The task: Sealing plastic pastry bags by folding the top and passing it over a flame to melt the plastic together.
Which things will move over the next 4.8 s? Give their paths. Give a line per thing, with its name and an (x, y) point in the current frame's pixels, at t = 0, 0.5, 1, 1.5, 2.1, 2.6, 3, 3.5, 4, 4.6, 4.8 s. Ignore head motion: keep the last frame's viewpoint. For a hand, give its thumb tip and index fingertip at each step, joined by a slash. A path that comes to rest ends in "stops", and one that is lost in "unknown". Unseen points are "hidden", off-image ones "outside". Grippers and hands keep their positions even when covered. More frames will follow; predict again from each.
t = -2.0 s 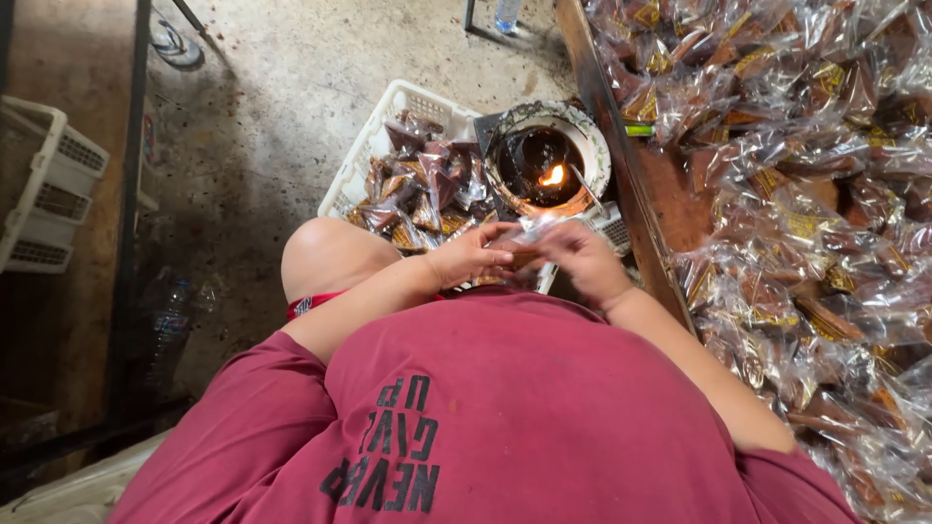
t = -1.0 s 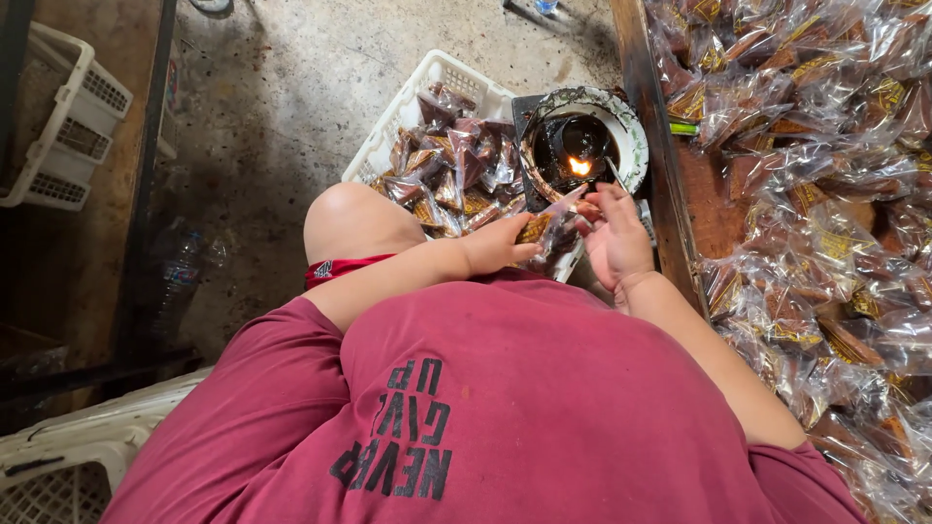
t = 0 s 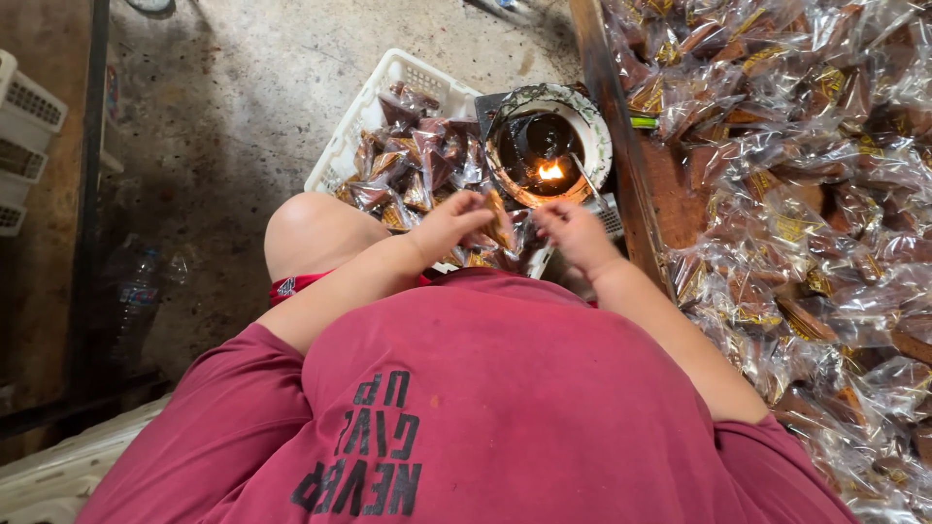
clear plastic bag with brown pastry: (717, 169) (717, 160) (517, 242) (508, 233) (522, 231) (525, 227) (490, 226) hidden hidden hidden hidden
clear plastic bag with brown pastry: hidden hidden hidden hidden hidden hidden hidden hidden hidden (770, 204) (807, 201)
left hand: (492, 213)/(485, 201) (486, 216)/(490, 212) (505, 237)/(509, 220) (497, 213)/(495, 208) (519, 234)/(523, 234) (506, 227)/(513, 206) (492, 211)/(475, 177) (435, 203)/(432, 198) (442, 214)/(439, 209) (438, 165)/(437, 157) (514, 153)/(515, 143)
right hand: (537, 210)/(539, 216) (726, 157)/(734, 151) (559, 226)/(546, 212) (536, 220)/(538, 230) (539, 199)/(534, 204) (538, 186)/(538, 202) (548, 208)/(547, 215) (663, 104)/(690, 72) (664, 191)/(682, 168) (728, 216)/(795, 200) (792, 204)/(859, 198)

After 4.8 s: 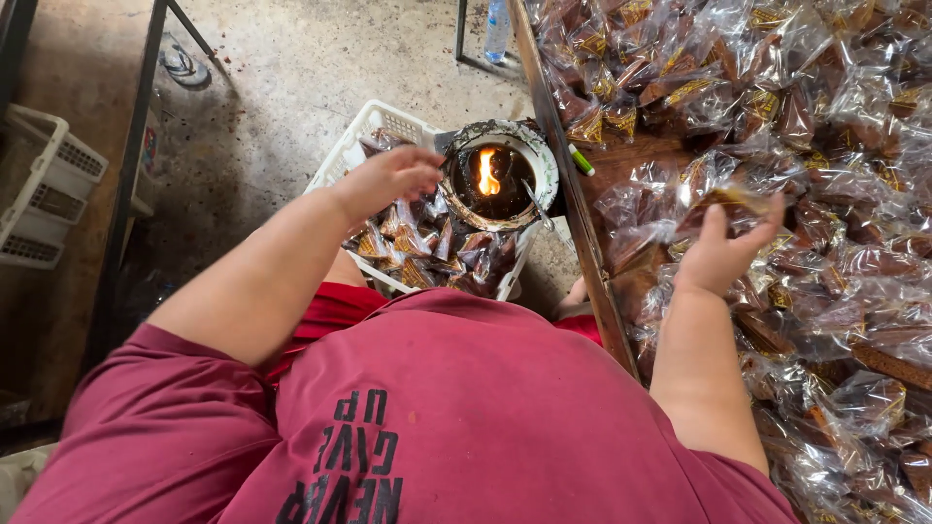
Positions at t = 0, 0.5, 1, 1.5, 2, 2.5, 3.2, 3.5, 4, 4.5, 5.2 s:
clear plastic bag with brown pastry: (732, 208) (609, 166) (523, 209) (505, 226) (494, 235) (500, 243) (477, 244) (451, 233) hidden hidden hidden
clear plastic bag with brown pastry: hidden hidden (641, 251) (641, 251) (641, 251) (641, 251) (641, 251) (641, 251) (610, 209) (501, 234) (489, 238)
left hand: (433, 171)/(442, 164) (588, 146)/(572, 107) (523, 231)/(520, 202) (498, 209)/(486, 209) (502, 245)/(497, 246) (488, 237)/(473, 256) (478, 239)/(476, 194) (446, 208)/(425, 189) (472, 212)/(469, 171) (500, 224)/(500, 213) (497, 247)/(496, 251)
right hand: (719, 212)/(780, 202) (613, 181)/(642, 138) (561, 211)/(563, 212) (521, 227)/(529, 230) (512, 212)/(511, 219) (500, 201)/(499, 212) (480, 246)/(485, 259) (558, 207)/(560, 198) (619, 193)/(623, 194) (542, 211)/(547, 188) (506, 223)/(509, 238)

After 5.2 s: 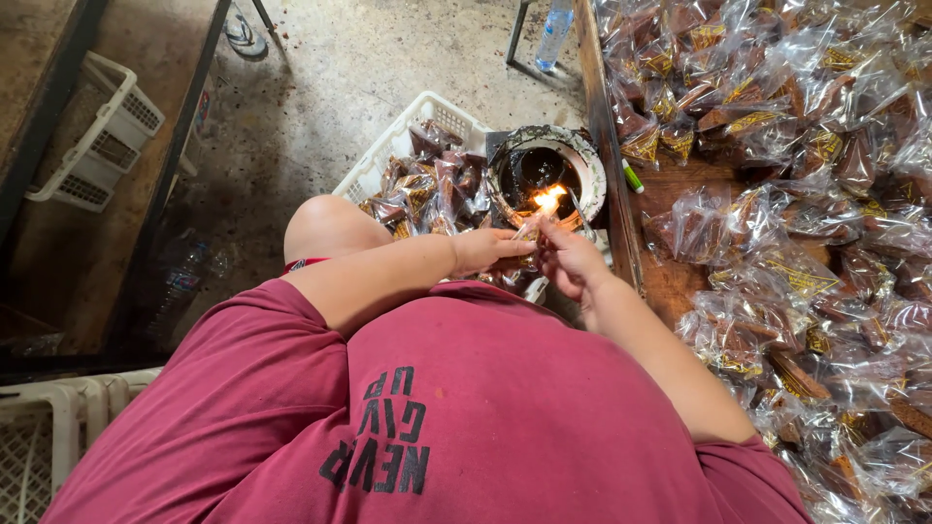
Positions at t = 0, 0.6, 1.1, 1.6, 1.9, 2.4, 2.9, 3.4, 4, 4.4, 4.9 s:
clear plastic bag with brown pastry: (527, 237) (514, 229) (457, 158) hidden hidden hidden hidden hidden hidden hidden hidden
clear plastic bag with brown pastry: (679, 230) (679, 230) (689, 212) (565, 213) (541, 228) (531, 241) (528, 232) (527, 234) (514, 227) (491, 192) hidden
clear plastic bag with brown pastry: hidden hidden hidden (701, 231) (701, 231) (701, 231) (701, 231) (701, 231) (701, 231) (701, 231) (694, 209)
left hand: (533, 249)/(530, 253) (510, 219)/(507, 212) (476, 168)/(457, 153) (531, 191)/(552, 226) (520, 188)/(545, 212) (527, 230)/(537, 207) (528, 225)/(524, 220) (537, 249)/(532, 248) (521, 216)/(518, 207) (495, 185)/(488, 184) (508, 183)/(512, 194)
right hand: (548, 225)/(549, 241) (533, 218)/(534, 237) (647, 219)/(675, 203) (591, 221)/(590, 223) (582, 233)/(578, 234) (598, 223)/(593, 216) (553, 238)/(561, 234) (550, 220)/(551, 225) (535, 224)/(540, 239) (592, 216)/(594, 224) (693, 203)/(701, 212)

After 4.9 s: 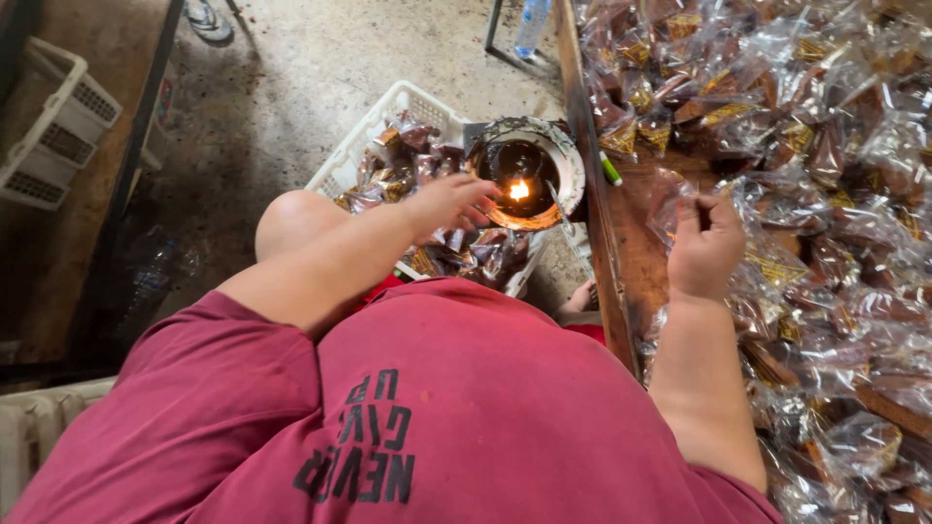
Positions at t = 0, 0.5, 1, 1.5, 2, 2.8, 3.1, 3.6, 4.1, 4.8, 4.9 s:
clear plastic bag with brown pastry: (676, 207) (519, 226) (515, 237) (519, 234) (520, 243) hidden hidden hidden hidden hidden hidden
clear plastic bag with brown pastry: hidden (652, 228) (652, 228) (652, 228) (652, 228) (651, 226) (658, 214) (522, 222) (515, 234) (512, 238) (517, 245)
left hand: (490, 182)/(494, 191) (520, 230)/(519, 208) (515, 248)/(513, 227) (511, 241)/(508, 251) (500, 234)/(501, 257) (465, 177)/(465, 171) (516, 228)/(521, 204) (519, 228)/(511, 210) (517, 220)/(514, 214) (507, 232)/(500, 217) (521, 263)/(517, 234)
right hand: (675, 199)/(683, 208) (573, 221)/(590, 182) (539, 229)/(541, 231) (529, 216)/(529, 227) (535, 213)/(534, 221) (631, 236)/(656, 213) (665, 205)/(671, 209) (566, 221)/(568, 224) (552, 231)/(546, 236) (542, 233)/(540, 242) (538, 231)/(537, 238)

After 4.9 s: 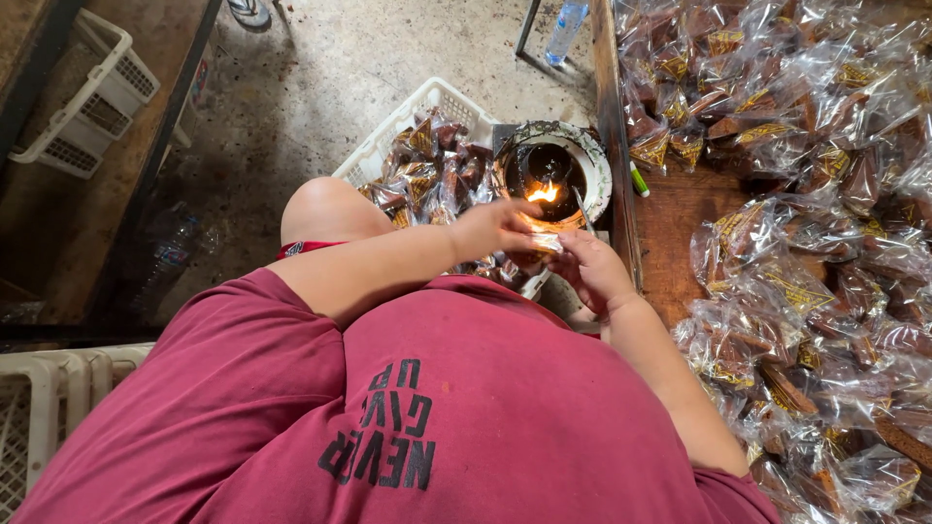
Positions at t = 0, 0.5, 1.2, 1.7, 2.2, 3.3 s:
clear plastic bag with brown pastry: (536, 245) (532, 244) (518, 240) (421, 141) stops
clear plastic bag with brown pastry: (717, 253) (717, 253) (717, 253) (707, 246) (683, 252) (552, 254)
left hand: (537, 263)/(535, 235) (532, 254)/(524, 264) (525, 224)/(525, 216) (454, 168)/(431, 159) (503, 225)/(504, 223) (539, 240)/(534, 238)
right hand: (557, 233)/(556, 241) (545, 215)/(544, 230) (534, 233)/(546, 248) (684, 252)/(707, 243) (673, 250)/(683, 242) (579, 239)/(574, 215)

